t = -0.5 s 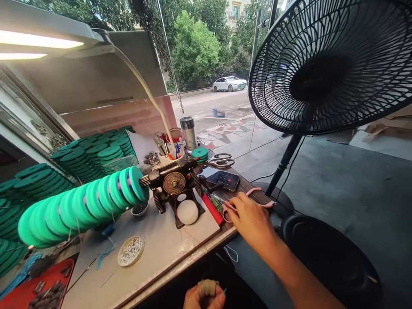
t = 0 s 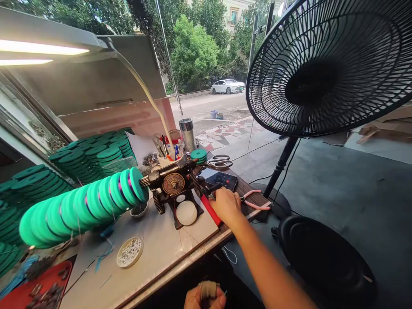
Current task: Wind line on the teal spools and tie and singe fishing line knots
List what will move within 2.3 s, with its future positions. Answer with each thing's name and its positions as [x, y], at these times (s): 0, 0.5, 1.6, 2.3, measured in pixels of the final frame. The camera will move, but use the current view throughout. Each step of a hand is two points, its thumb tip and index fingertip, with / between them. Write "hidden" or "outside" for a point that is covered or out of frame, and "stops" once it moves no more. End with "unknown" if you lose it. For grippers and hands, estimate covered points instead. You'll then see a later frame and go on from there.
green lighter: [231, 226] [253, 259] [237, 290] [239, 292]
right hand: [213, 197]/[215, 198] [254, 260]/[247, 257] [236, 281]/[229, 290] [237, 268]/[243, 307]

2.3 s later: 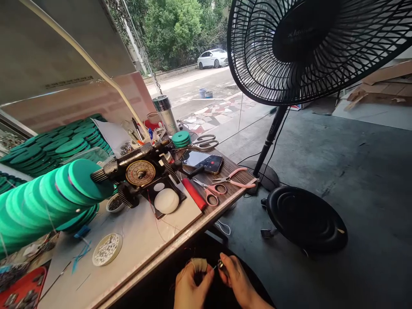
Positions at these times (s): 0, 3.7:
green lighter: [223, 270] [149, 288]
fishing line with small teal sleeve: [214, 268] outside
right hand: [221, 249]/[228, 281] outside

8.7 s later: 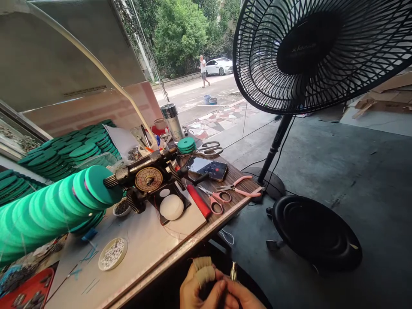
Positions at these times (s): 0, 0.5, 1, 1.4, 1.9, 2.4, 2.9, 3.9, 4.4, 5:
green lighter: [234, 275] [243, 285] [244, 272] [244, 275] [234, 277] [233, 276] [232, 278] [241, 275] [241, 274] [241, 266]
left hand: [224, 279]/[223, 280] [224, 280]/[220, 288] [223, 281]/[219, 286] [221, 279]/[219, 288] [222, 276]/[218, 287] [221, 275]/[218, 290] [222, 275]/[219, 288] [222, 277]/[219, 287] [221, 275]/[218, 289] [220, 275]/[216, 284]
right hand: [222, 272]/[225, 294] [226, 282]/[224, 281] [226, 269]/[226, 280] [223, 275]/[223, 284] [235, 256]/[234, 291] [235, 257]/[235, 291] [234, 256]/[234, 291] [221, 274]/[221, 281] [221, 276]/[221, 280] [226, 264]/[225, 273]

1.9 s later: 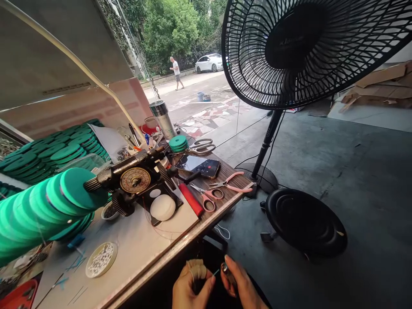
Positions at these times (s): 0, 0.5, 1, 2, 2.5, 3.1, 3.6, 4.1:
green lighter: [228, 274] [226, 273] [226, 275] [235, 272] [235, 270] [235, 263] [221, 268] [229, 277]
right hand: [228, 253]/[229, 287] [228, 254]/[229, 287] [227, 253]/[228, 287] [215, 272]/[215, 279] [215, 274]/[215, 278] [219, 262]/[219, 270] [209, 273]/[218, 289] [212, 279]/[215, 287]

